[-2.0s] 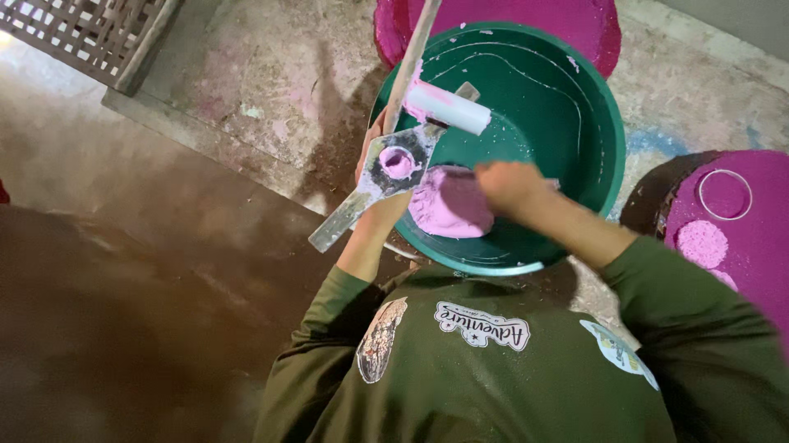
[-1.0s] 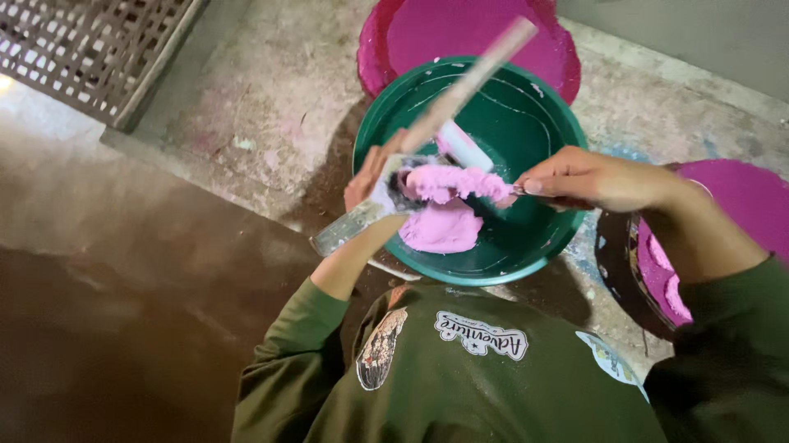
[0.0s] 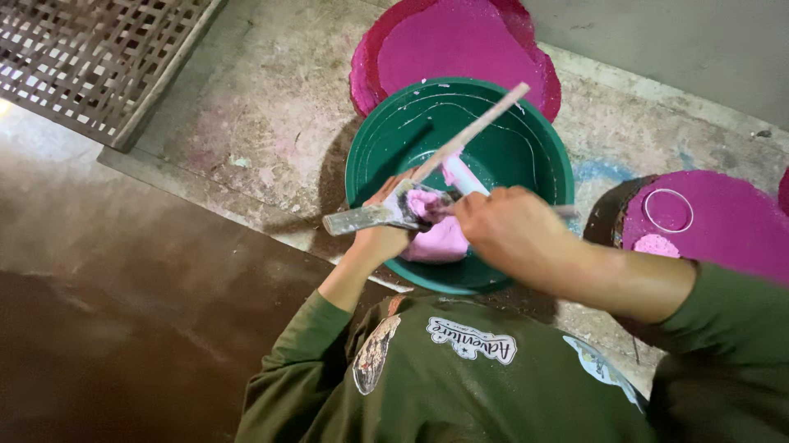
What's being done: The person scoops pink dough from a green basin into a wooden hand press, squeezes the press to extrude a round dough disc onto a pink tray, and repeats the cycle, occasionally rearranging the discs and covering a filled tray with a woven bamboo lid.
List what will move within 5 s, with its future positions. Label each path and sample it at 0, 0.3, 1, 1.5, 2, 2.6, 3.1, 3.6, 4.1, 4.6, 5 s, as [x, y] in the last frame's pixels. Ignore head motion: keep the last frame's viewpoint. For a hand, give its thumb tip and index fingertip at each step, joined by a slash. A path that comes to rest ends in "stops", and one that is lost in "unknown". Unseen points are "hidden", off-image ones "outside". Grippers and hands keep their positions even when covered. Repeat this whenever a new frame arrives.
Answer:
wooden press body with brass barrel: [417, 206] [393, 180] [341, 145] [493, 249] [608, 341] [774, 349] [771, 344] [731, 334] [662, 301] [638, 290] [638, 270]
wooden press handle with white plunger: [446, 158] [407, 111] [355, 87] [626, 238] [660, 365] outside outside [782, 383] [712, 295] [670, 282] [672, 266]
thin dough scooping stick: [475, 209] [421, 171] [428, 208] [420, 252] stops
white ring mold: [668, 210] [668, 210] [668, 210] [668, 210] [668, 210] [668, 210] [627, 270] [641, 282] [652, 281] stops
round woven tray with pink mesh mat: [709, 246] [709, 246] [709, 246] [709, 246] [709, 246] [676, 276] [727, 286] stops
left hand: [428, 208]/[418, 166] [405, 175]/[381, 138] [364, 153]/[346, 128] [513, 274]/[521, 246] [599, 375]/[622, 345] [599, 199]/[598, 191] [572, 289]/[596, 261] [614, 296]/[629, 259] [629, 197]/[648, 200] [590, 201]/[598, 203] [606, 176]/[613, 184]
right hand: [481, 224]/[480, 214] [453, 206]/[439, 168] [453, 237]/[442, 213] [663, 219]/[649, 149] [671, 403]/[702, 353] [754, 438]/[726, 374] [757, 427]/[730, 366] [739, 410]/[698, 372] [735, 329]/[694, 366] [697, 308]/[695, 362] [694, 293]/[675, 306]

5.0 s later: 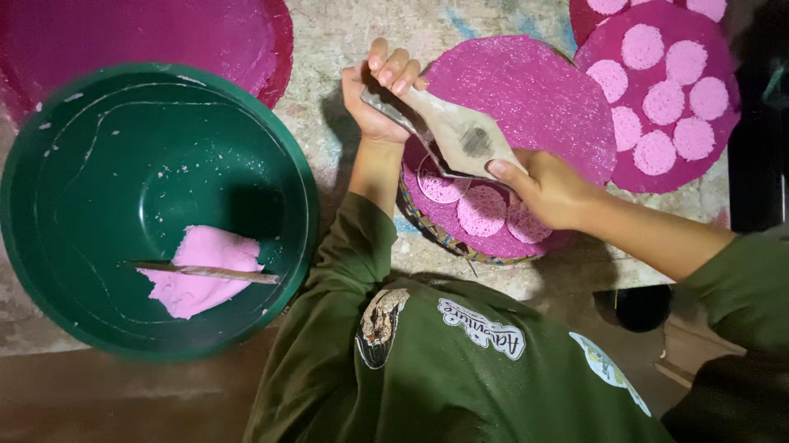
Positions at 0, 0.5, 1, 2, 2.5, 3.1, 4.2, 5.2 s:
wooden press body with brass barrel: [441, 160] [459, 161] [427, 145] [556, 129] [465, 128] [454, 109] [449, 83] [568, 87]
wooden press handle with white plunger: [470, 139] [482, 135] [463, 134] [602, 138] [488, 93] [471, 83] [464, 59] [599, 87]
white ring mold: [443, 177] [443, 177] [443, 177] [437, 117] [439, 121] [439, 121] [439, 121] [430, 116]
left hand: [363, 65]/[372, 71] [377, 77]/[389, 77] [349, 62]/[372, 57] [433, 134]/[427, 71] [351, 16]/[394, 27] [350, 25]/[376, 46] outside/[377, 5] [444, 136]/[415, 71]
right hand: [494, 161]/[497, 173] [508, 157]/[519, 189] [490, 157]/[488, 165] [624, 179]/[561, 173] [521, 102]/[526, 154] [498, 92]/[518, 119] [494, 72]/[504, 93] [609, 127]/[567, 147]

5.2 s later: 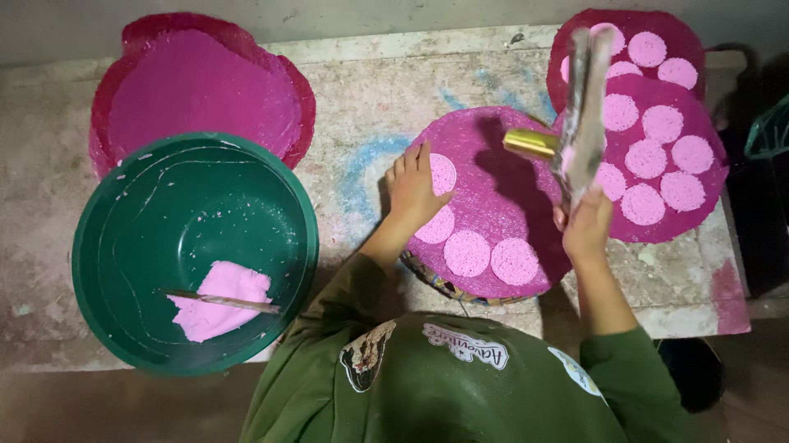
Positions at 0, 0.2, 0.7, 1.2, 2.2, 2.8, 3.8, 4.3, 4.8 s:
wooden press body with brass barrel: [557, 150] [593, 185] [473, 280] [367, 408] [145, 289] [159, 290] [224, 254] [208, 248] [148, 237]
wooden press handle with white plunger: [586, 150] [622, 185] [521, 294] [402, 423] [134, 220] [143, 219] [239, 198] [222, 183] [119, 160]
thin dough scooping stick: [222, 300] [222, 300] [222, 300] [222, 300] [262, 269] [273, 241] [239, 248] [215, 247] [150, 227]
white ring mold: [433, 176] [435, 169] [460, 128] stops
left hand: [450, 194]/[422, 140] [448, 192]/[422, 133] [508, 340]/[560, 272] [358, 399]/[387, 383] [171, 266]/[140, 257] [182, 266]/[145, 252] [249, 262]/[222, 221] [226, 252]/[201, 210] [161, 227]/[113, 203]
right hand: [599, 184]/[564, 204] [629, 223]/[587, 232] [540, 337]/[562, 301] outside/[461, 394] [275, 276]/[280, 266] [295, 250]/[298, 244] [247, 261]/[244, 248] [220, 266]/[214, 251] [199, 258]/[147, 227]

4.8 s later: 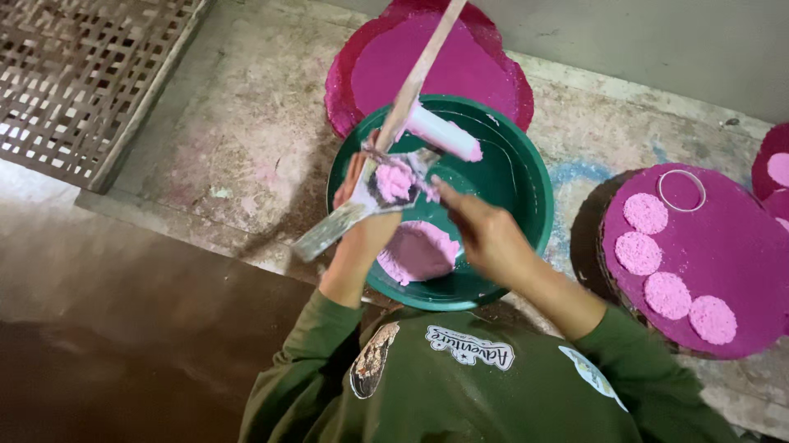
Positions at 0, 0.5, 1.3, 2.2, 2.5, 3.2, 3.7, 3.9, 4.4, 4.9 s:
wooden press body with brass barrel: [387, 186] [388, 177] [394, 205] [494, 243] [536, 288] [659, 294] [775, 326] [733, 314] [689, 312] [685, 310]
wooden press handle with white plunger: [404, 113] [399, 106] [434, 150] [619, 202] [712, 316] [736, 323] outside outside [752, 365] [748, 350]
thin dough scooping stick: [417, 178] [429, 203] [455, 199] [414, 249] stops
white ring mold: [682, 191] [682, 191] [682, 191] [682, 191] [682, 191] [682, 191] [682, 191] [682, 191] [682, 191] [616, 284]
round woven tray with pink mesh mat: [699, 260] [699, 260] [699, 260] [699, 260] [699, 260] [699, 260] [644, 261] [646, 279] [663, 283] [705, 288]
left hand: [398, 181]/[379, 146] [404, 181]/[381, 143] [405, 207]/[400, 165] [517, 287]/[531, 268] [563, 327]/[558, 288] [648, 297]/[654, 281] [576, 197]/[585, 195] [548, 255]/[551, 244] [558, 296]/[546, 241] [607, 294]/[588, 223]
right hand: [452, 222]/[436, 178] [449, 224]/[439, 195] [498, 217]/[488, 205] [627, 237]/[589, 173] [675, 328]/[717, 286] [752, 397]/[687, 330] [769, 421]/[764, 381] [734, 405]/[728, 387] [711, 413]/[707, 386] [728, 403]/[696, 360]

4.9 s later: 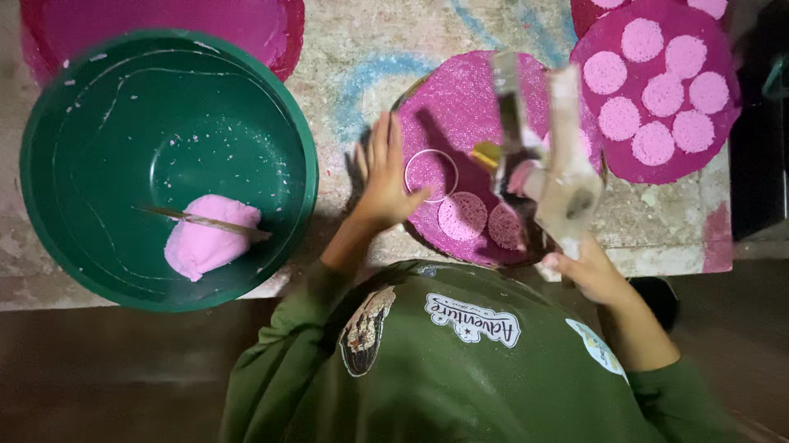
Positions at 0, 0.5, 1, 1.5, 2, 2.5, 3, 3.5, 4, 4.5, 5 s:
wooden press body with brass barrel: [515, 175] [463, 187] [428, 178] [431, 158] [447, 161] [417, 143] [583, 160] [628, 173] [614, 165] [618, 162] [543, 137]
wooden press handle with white plunger: [571, 197] [509, 154] [457, 152] [464, 138] [473, 132] [455, 133] [624, 188] [665, 207] [652, 198] [655, 193] [587, 153]
white ring mold: [430, 176] [427, 178] [427, 178] [427, 178] [427, 178] [427, 178] [422, 174] [423, 177] [423, 175] [426, 169] [431, 123]
left hand: [436, 186]/[394, 115] [382, 103]/[403, 90] [340, 103]/[355, 102] [353, 72]/[368, 77] [366, 81]/[381, 80] [337, 62]/[370, 57] [445, 183]/[429, 149] [428, 156]/[430, 161] [408, 196]/[415, 152] [423, 200]/[421, 130] [450, 117]/[434, 64]
right hand: [551, 257]/[537, 219] [550, 183]/[529, 214] [493, 178]/[502, 208] [491, 165]/[500, 184] [504, 159]/[520, 194] [483, 163]/[482, 167] [613, 227]/[568, 211] [649, 244]/[607, 204] [639, 237]/[599, 197] [642, 235]/[603, 196] [588, 185]/[543, 184]

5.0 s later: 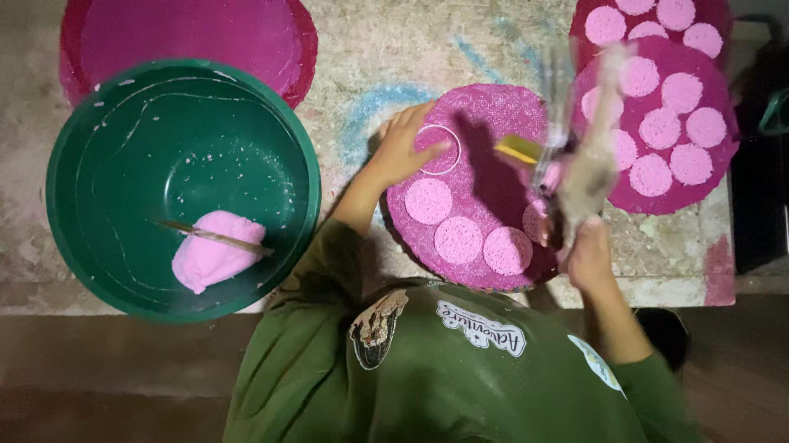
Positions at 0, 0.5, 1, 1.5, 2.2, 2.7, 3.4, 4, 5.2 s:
wooden press body with brass barrel: [545, 166] [434, 141] [449, 139] [437, 142] [442, 111] [498, 92] [606, 189] [411, 286] [137, 209]
wooden press handle with white plunger: [588, 182] [452, 112] [465, 115] [451, 121] [468, 99] [521, 85] [635, 194] [457, 296] [144, 117]
white ring mold: [435, 150] [435, 150] [435, 150] [435, 150] [435, 150] [433, 145] [459, 146] [491, 190] hidden
left hand: [455, 145]/[440, 95] [335, 62]/[368, 77] [363, 71]/[385, 86] [351, 71]/[375, 88] [363, 51]/[405, 54] [412, 137]/[394, 102] [462, 176]/[448, 105] [451, 284]/[478, 251] [172, 216]/[188, 211]
right hand: [589, 214]/[546, 211] [484, 123]/[503, 165] [494, 127]/[518, 152] [481, 132]/[500, 164] [497, 110]/[511, 140] [542, 106]/[526, 140] [638, 228]/[594, 220] [492, 339]/[517, 283] [223, 164]/[190, 122]

